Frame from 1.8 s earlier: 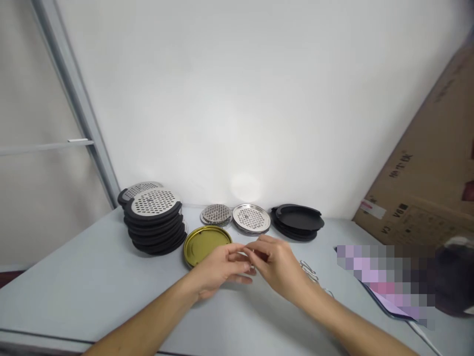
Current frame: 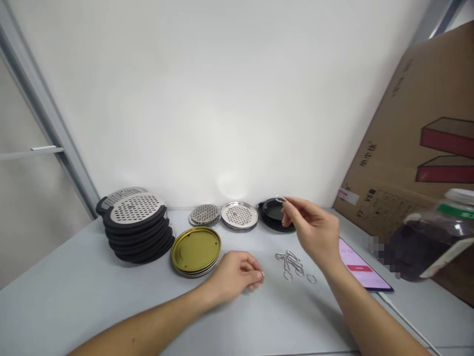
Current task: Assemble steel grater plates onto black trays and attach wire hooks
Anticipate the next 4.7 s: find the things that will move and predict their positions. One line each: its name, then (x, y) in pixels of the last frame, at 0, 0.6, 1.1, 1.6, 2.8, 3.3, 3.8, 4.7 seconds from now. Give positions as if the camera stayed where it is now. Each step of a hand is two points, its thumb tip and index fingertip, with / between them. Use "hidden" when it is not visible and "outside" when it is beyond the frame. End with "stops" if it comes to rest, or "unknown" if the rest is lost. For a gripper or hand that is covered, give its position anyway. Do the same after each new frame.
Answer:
small wire hook: (280, 201) (295, 254) hidden hidden hidden hidden hidden hidden
round perforated steel grater plate: (136, 208) (136, 208) (138, 207) (130, 200) (318, 198) (332, 194) (313, 232) (239, 244)
round black tray: (135, 219) (135, 219) (138, 218) (131, 213) (236, 242) (294, 204) (242, 302) (240, 308)
left hand: (268, 272)/(263, 272) (284, 264)/(290, 260) (143, 203)/(120, 200) (126, 198)/(106, 196) (227, 222)/(226, 223) (278, 185)/(277, 187) (248, 256)/(255, 255) (233, 240)/(235, 225)
right hand: (286, 205)/(281, 200) (302, 253)/(301, 260) (279, 241)/(279, 245) (271, 241)/(268, 240) (321, 192)/(318, 197) (338, 189)/(340, 190) (302, 204)/(297, 213) (239, 260)/(242, 217)

